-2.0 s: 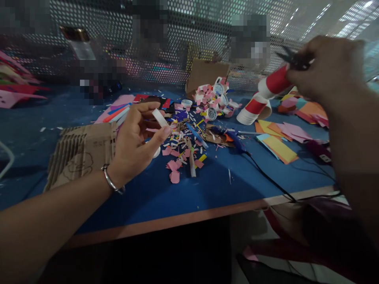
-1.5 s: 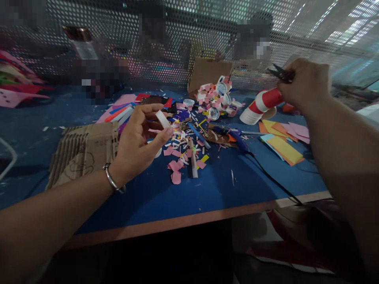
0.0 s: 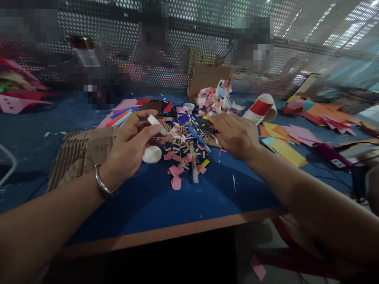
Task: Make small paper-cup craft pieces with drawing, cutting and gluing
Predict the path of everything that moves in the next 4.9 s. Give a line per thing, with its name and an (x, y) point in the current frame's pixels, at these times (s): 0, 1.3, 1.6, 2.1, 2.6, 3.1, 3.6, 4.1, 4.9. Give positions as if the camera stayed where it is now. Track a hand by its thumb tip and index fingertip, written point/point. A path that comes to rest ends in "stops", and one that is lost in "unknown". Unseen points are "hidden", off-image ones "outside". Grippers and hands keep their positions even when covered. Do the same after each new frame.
round white paper cup base: (156, 124) (160, 129) (163, 130) (174, 140) (178, 142) (178, 145) (177, 143) (180, 144) (179, 151)
small dark thread snips: (210, 126) (199, 144) (202, 144) (198, 142) (196, 151) (194, 153) (193, 154) (195, 152) (197, 148)
left hand: (161, 125)/(155, 115) (156, 124)/(160, 118) (163, 131)/(164, 115) (181, 158)/(181, 129) (183, 159)/(185, 131) (182, 159)/(189, 135) (183, 159)/(184, 132) (182, 159)/(187, 134) (183, 152)/(186, 149)
right hand: (212, 128)/(207, 125) (188, 149)/(207, 155) (189, 151)/(203, 153) (187, 151)/(193, 148) (184, 158)/(193, 160) (184, 161)/(196, 165) (186, 165)/(195, 166) (189, 157)/(199, 164) (188, 162)/(199, 159)

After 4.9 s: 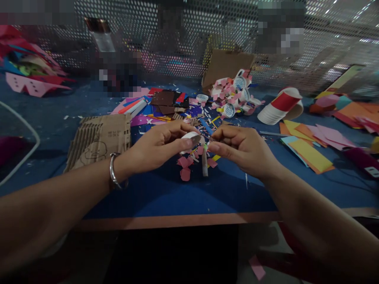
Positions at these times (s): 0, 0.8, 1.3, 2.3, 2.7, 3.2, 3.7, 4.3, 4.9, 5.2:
round white paper cup base: (191, 140) (190, 167) (191, 145) (193, 148) (194, 148) (194, 150) (191, 150) (188, 149) (189, 141) (192, 139)
small dark thread snips: (212, 139) (209, 146) (210, 140) (216, 149) (215, 147) (216, 149) (213, 147) (208, 141) (209, 141) (214, 139)
left hand: (196, 142)/(199, 139) (204, 175)/(198, 172) (200, 145)/(195, 150) (204, 155)/(197, 163) (209, 154)/(193, 162) (205, 157)/(192, 166) (199, 153)/(190, 163) (204, 151)/(195, 155) (202, 144)/(184, 133) (204, 143)/(184, 132)
right hand: (202, 152)/(211, 151) (197, 168)/(206, 165) (204, 144)/(206, 152) (199, 155)/(214, 158) (197, 157)/(212, 158) (199, 160)/(216, 161) (198, 154)/(215, 161) (202, 143)/(219, 156) (192, 153)/(204, 151) (194, 150)/(205, 149)

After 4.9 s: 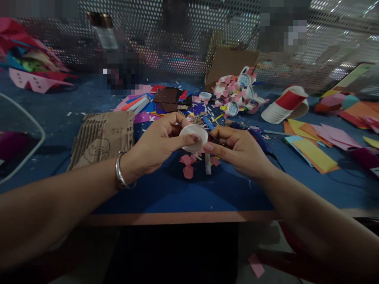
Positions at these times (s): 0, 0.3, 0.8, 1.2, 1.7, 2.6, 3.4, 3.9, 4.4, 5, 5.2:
round white paper cup base: (193, 138) (196, 136) (200, 146) (204, 153) (193, 132) (192, 129) (192, 131) (192, 131) (194, 132) (190, 130) (190, 145)
small dark thread snips: (214, 139) (219, 137) (220, 130) (221, 131) (214, 131) (211, 143) (210, 145) (210, 140) (213, 138) (214, 134) (215, 132)
left hand: (207, 141)/(189, 130) (209, 141)/(189, 129) (217, 138)/(195, 141) (220, 147)/(209, 155) (201, 152)/(201, 121) (197, 145)/(200, 119) (198, 147)/(202, 117) (195, 147)/(203, 120) (194, 147)/(204, 123) (193, 130)/(190, 135) (194, 144)/(193, 150)
right hand: (197, 150)/(207, 149) (199, 147)/(209, 147) (202, 143)/(207, 141) (204, 147)/(207, 146) (216, 128)/(209, 137) (196, 150)/(202, 153) (198, 152)/(205, 157) (202, 143)/(208, 153) (206, 144)/(211, 156) (213, 135)/(218, 152) (206, 148)/(215, 150)

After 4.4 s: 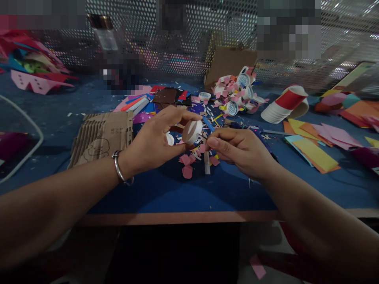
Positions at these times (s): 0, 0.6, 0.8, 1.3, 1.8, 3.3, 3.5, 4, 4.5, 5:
round white paper cup base: (192, 132) (188, 129) (189, 144) (191, 158) (193, 162) (197, 145) (197, 146) (196, 146) (195, 147) (193, 144)
small dark thread snips: (211, 137) (212, 133) (213, 132) (210, 143) (214, 142) (216, 145) (217, 145) (216, 147) (215, 144) (214, 142)
left hand: (192, 147)/(202, 122) (191, 130)/(188, 135) (192, 144)/(192, 149) (209, 163)/(194, 169) (214, 171)/(198, 169) (198, 146)/(201, 151) (201, 148)/(197, 157) (201, 150)/(197, 160) (199, 150)/(194, 156) (200, 148)/(194, 152)
right hand: (204, 143)/(210, 155) (210, 134)/(216, 151) (203, 148)/(214, 149) (195, 157)/(205, 156) (202, 164)/(207, 158) (197, 155)/(208, 148) (197, 155)/(209, 150) (199, 153)/(214, 155) (200, 149)/(215, 156) (201, 145)/(215, 154)

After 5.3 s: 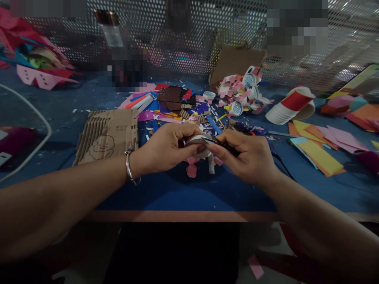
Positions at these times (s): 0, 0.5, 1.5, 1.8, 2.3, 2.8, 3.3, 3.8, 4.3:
round white paper cup base: (200, 144) (198, 145) (199, 142) (203, 142) (204, 143) (202, 143) (193, 133) (194, 138) (195, 141)
small dark thread snips: (220, 143) (219, 142) (220, 139) (223, 138) (222, 137) (224, 134) (216, 131) (213, 138) (214, 138)
left hand: (204, 149)/(198, 153) (206, 149)/(199, 150) (210, 147)/(202, 150) (222, 147)/(204, 147) (228, 153)/(208, 148) (220, 151)/(208, 147) (204, 136)/(198, 136) (204, 141)/(197, 143) (206, 143)/(199, 143)
right hand: (205, 146)/(220, 155) (207, 145)/(224, 156) (207, 145)/(224, 153) (209, 144)/(226, 154) (215, 143)/(227, 157) (218, 136)/(230, 157) (213, 133)/(218, 147) (206, 142)/(214, 152) (205, 143)/(213, 153)

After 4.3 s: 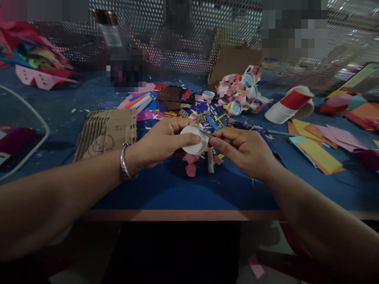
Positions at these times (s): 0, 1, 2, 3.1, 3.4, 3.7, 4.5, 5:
round white paper cup base: (194, 140) (195, 140) (201, 155) (195, 140) (197, 149) (197, 151) (201, 154) (202, 154)
small dark thread snips: (213, 136) (212, 137) (215, 135) (223, 131) (221, 135) (220, 136) (220, 135) (224, 131)
left hand: (205, 141)/(198, 142) (206, 137)/(201, 143) (214, 150)/(207, 160) (203, 132)/(199, 141) (213, 145)/(201, 153) (210, 146)/(200, 150) (210, 143)/(204, 146) (211, 141)/(207, 147)
right hand: (204, 142)/(213, 152) (204, 143)/(213, 153) (207, 145)/(212, 148) (206, 138)/(216, 141) (201, 143)/(209, 144) (200, 145)/(212, 148) (209, 144)/(218, 149) (212, 141)/(220, 145)

